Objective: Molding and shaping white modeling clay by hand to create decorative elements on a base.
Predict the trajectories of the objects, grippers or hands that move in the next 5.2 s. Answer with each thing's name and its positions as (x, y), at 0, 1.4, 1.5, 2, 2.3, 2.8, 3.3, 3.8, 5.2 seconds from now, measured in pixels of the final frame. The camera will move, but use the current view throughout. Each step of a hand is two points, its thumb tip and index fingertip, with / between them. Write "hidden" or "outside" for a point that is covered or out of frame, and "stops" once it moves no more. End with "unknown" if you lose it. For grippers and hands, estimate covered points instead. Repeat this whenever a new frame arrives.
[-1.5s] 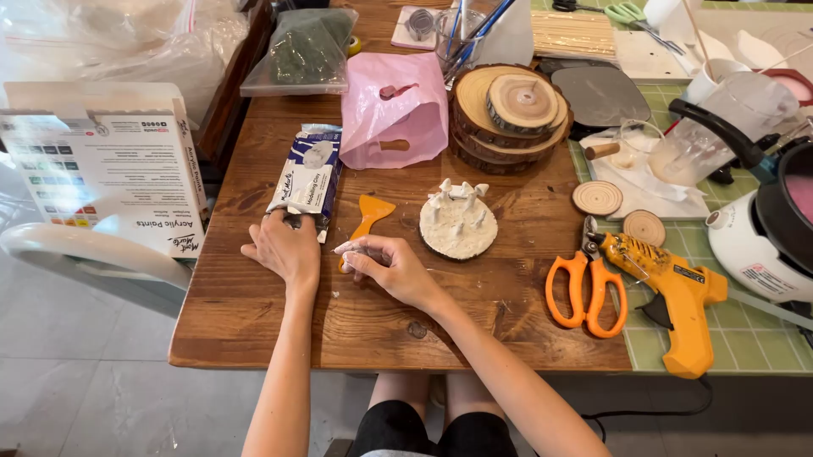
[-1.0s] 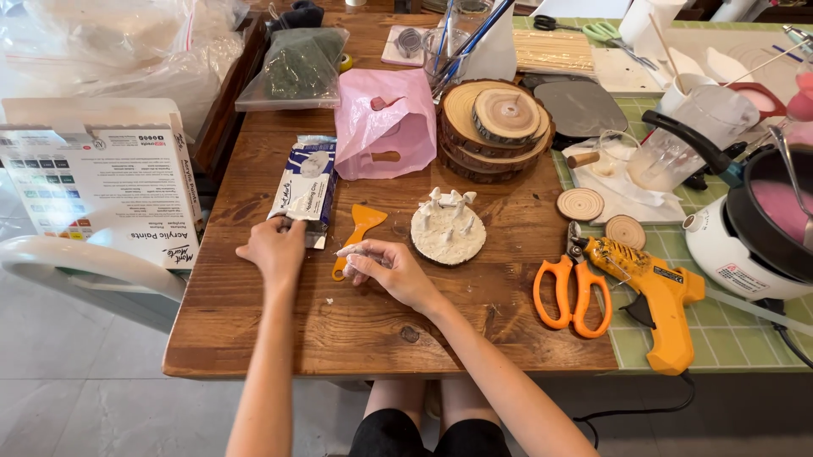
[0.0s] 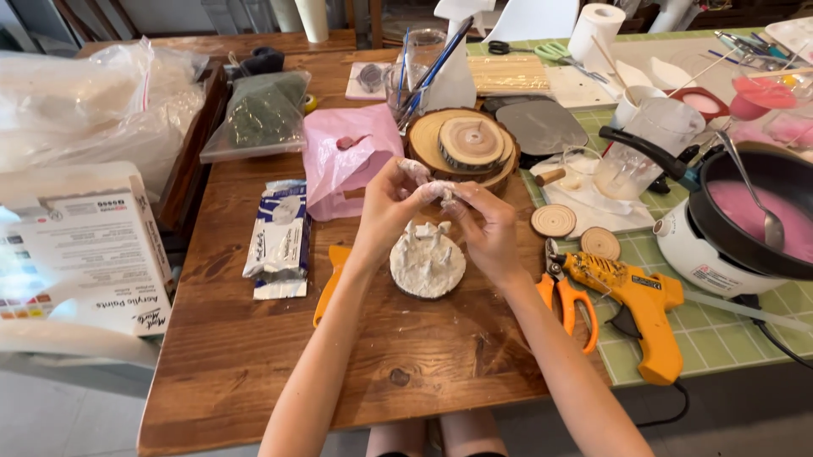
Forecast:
small lump of white modeling clay: (445, 194) (455, 207) (473, 199) (474, 228) (437, 261) (432, 260) stops
left hand: (436, 190)/(430, 183) (432, 221)/(427, 198) (427, 224)/(426, 201) (422, 262)/(429, 255) (419, 257)/(427, 253) (422, 260)/(421, 260) (419, 258)/(427, 256) (422, 258)/(424, 254) (416, 262)/(424, 259)
right hand: (448, 204)/(444, 185) (462, 210)/(450, 196) (477, 204)/(464, 190) (478, 226)/(465, 222) (443, 275)/(448, 258) (440, 273)/(439, 260) (439, 268)/(440, 255) (439, 266)/(438, 258) (434, 271)/(432, 259)

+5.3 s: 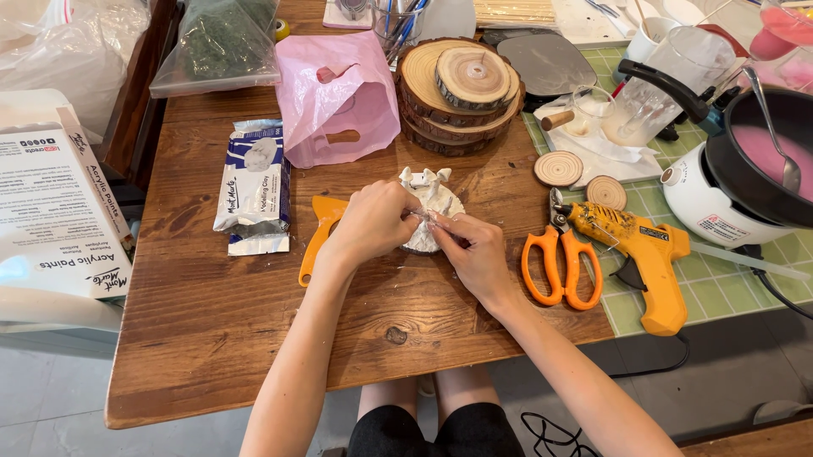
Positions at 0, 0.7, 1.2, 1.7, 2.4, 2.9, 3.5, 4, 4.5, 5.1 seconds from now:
small lump of white modeling clay: (426, 217) (423, 212) (428, 207) (436, 158) (439, 180) (447, 173) (430, 181) (444, 179) (444, 174) (444, 187)
left hand: (413, 217)/(423, 213) (414, 217)/(417, 212) (415, 216)/(417, 211) (441, 189)/(433, 160) (426, 184)/(431, 176) (437, 190)/(435, 167) (426, 177)/(428, 170) (431, 176)/(418, 159) (430, 177)/(435, 170) (424, 191)/(425, 189)
right hand: (433, 228)/(430, 214) (434, 218)/(430, 205) (437, 214)/(432, 203) (444, 156)/(431, 170) (452, 191)/(437, 189) (462, 178)/(447, 179) (441, 189)/(433, 171) (457, 181)/(446, 172) (465, 179)/(449, 165) (460, 186)/(444, 173)

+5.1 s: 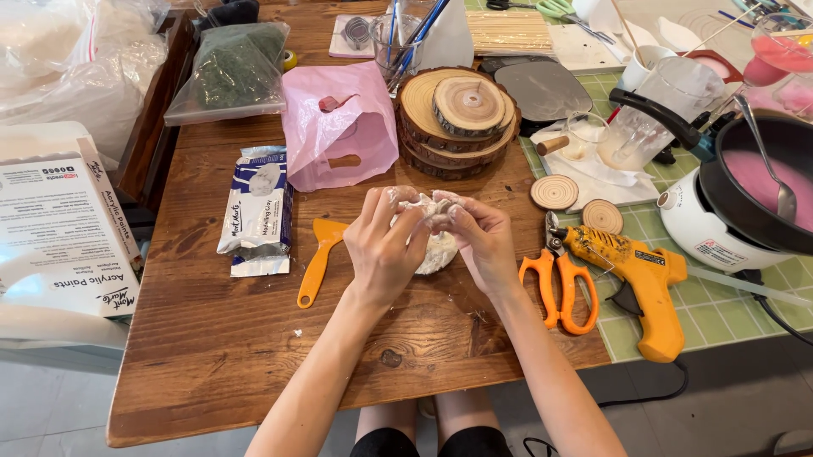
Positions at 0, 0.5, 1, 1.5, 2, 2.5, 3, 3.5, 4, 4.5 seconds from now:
small lump of white modeling clay: (440, 212) (438, 205) (440, 206) (440, 203) (439, 207) (439, 213) (434, 212) (436, 212) (439, 224) (442, 228)
left hand: (420, 216)/(420, 215) (424, 217)/(429, 208) (422, 221)/(436, 199) (423, 216)/(438, 190) (430, 219)/(433, 203) (428, 219)/(429, 211) (423, 220)/(430, 206) (420, 222)/(434, 197) (428, 228)/(434, 215) (429, 230)/(437, 224)
right hand: (456, 211)/(440, 198) (457, 207)/(439, 204) (458, 212)/(439, 211) (456, 211)/(437, 207) (457, 211)/(437, 211) (455, 216)/(434, 215) (456, 215)/(435, 214) (456, 217)/(436, 212) (454, 228)/(431, 214) (457, 231)/(436, 219)

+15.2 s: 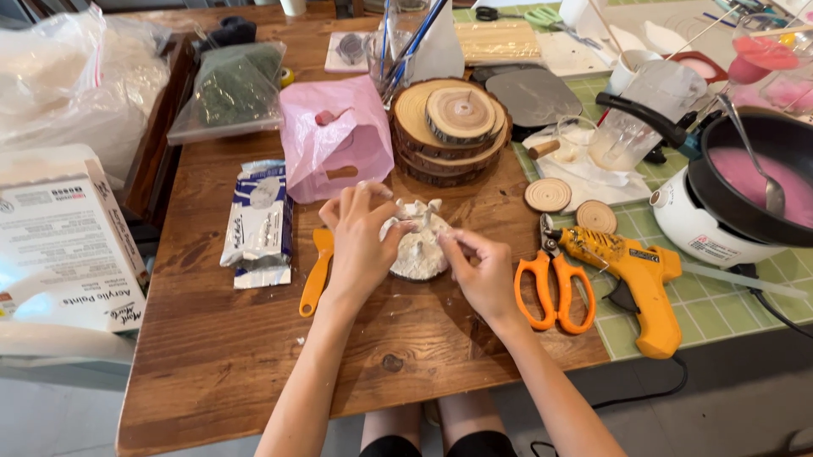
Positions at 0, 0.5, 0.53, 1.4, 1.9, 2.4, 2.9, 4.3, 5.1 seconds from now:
small lump of white modeling clay: (432, 228) (421, 241) (420, 242) (419, 242) (418, 246) (421, 251) (426, 248) (420, 247) (418, 250)
left hand: (408, 226)/(399, 216) (410, 240)/(411, 226) (410, 239)/(411, 227) (400, 244)/(416, 231) (402, 245)/(417, 234) (398, 246)/(416, 238) (418, 248)/(411, 239) (399, 250)/(416, 238) (402, 249)/(417, 234)
right hand: (442, 241)/(435, 239) (431, 255)/(436, 239) (431, 255)/(435, 238) (431, 249)/(427, 238) (427, 258)/(426, 249) (427, 258)/(428, 250) (428, 258)/(427, 248) (429, 256)/(428, 250) (423, 262)/(431, 250)

